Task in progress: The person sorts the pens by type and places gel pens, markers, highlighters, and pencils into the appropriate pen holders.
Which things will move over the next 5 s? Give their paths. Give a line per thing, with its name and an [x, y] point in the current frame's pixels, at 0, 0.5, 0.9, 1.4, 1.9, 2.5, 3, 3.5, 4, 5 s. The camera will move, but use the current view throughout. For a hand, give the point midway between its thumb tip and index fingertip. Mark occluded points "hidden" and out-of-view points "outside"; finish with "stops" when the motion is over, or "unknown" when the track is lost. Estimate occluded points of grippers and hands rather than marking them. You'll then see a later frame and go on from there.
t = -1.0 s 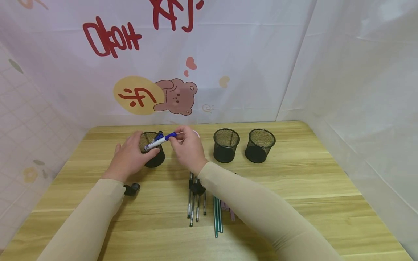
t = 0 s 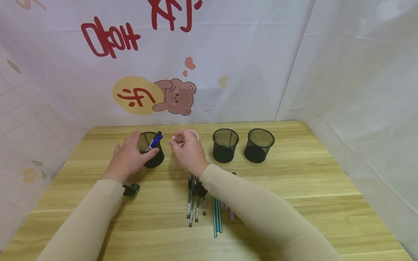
white marker with black cap: hidden [240, 204] [240, 204] [240, 204] [240, 204] [239, 197] [239, 197] [241, 198] [246, 196] [246, 191]
right hand: [171, 140] [178, 141] [191, 143] [212, 153] [230, 170] [233, 180] [233, 181] [234, 180] [236, 180] [237, 174]

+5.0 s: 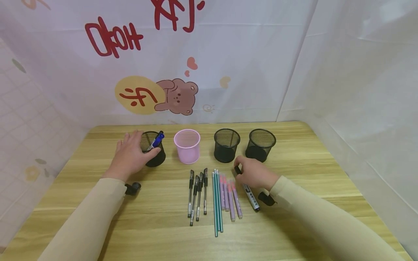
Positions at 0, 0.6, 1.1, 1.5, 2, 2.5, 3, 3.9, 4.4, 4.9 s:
white marker with black cap: [248, 191] [243, 184] [236, 176] [227, 168] [217, 156] [205, 144] [191, 134] [175, 133] [166, 136] [161, 139]
right hand: [238, 174] [236, 165] [236, 157] [233, 150] [225, 141] [218, 132] [205, 124] [187, 124] [179, 128] [174, 131]

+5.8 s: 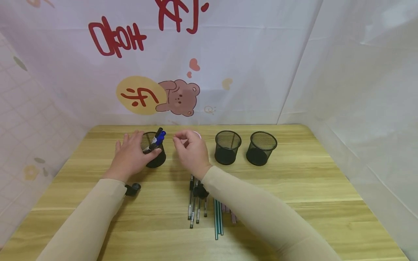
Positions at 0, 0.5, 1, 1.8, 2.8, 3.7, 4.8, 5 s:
right hand: [174, 137] [198, 135] [220, 149] [231, 159] [233, 176] [235, 190] stops

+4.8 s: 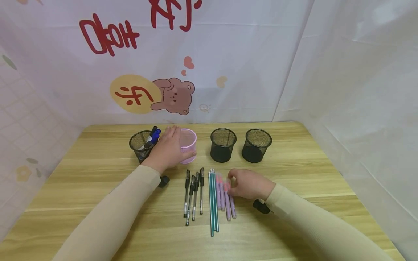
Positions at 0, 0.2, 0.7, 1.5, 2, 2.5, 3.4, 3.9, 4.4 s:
pink-purple highlighter: [232, 199] [232, 200] [236, 200] [237, 193] [231, 180] [222, 168] [213, 150] [209, 137] [204, 133]
right hand: [230, 187] [230, 188] [230, 188] [232, 179] [229, 165] [224, 156] [220, 140] [218, 128] [213, 125]

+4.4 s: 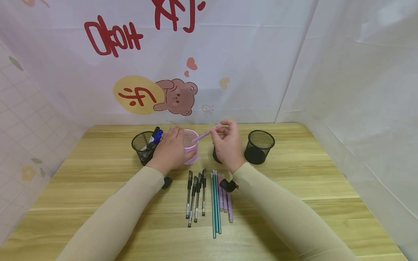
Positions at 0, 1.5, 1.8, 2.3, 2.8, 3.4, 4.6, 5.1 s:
pink-purple highlighter: [206, 134] [200, 140] [195, 143] [189, 145] stops
right hand: [215, 127] [207, 133] [206, 135] [206, 141] [228, 169] [228, 184] [229, 190] [230, 190]

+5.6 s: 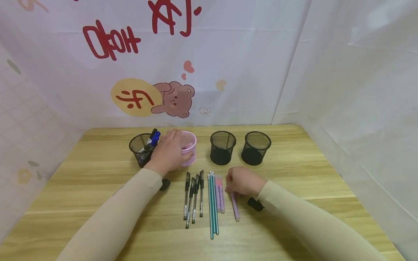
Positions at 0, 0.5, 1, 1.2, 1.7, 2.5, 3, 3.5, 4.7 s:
pink-purple highlighter: [234, 202] [233, 196] [230, 187] [229, 182] [221, 171] [215, 163] [211, 157] [206, 147] [199, 137]
right hand: [228, 189] [229, 183] [228, 171] [227, 167] [222, 157] [218, 151] [215, 145] [213, 135] [212, 126]

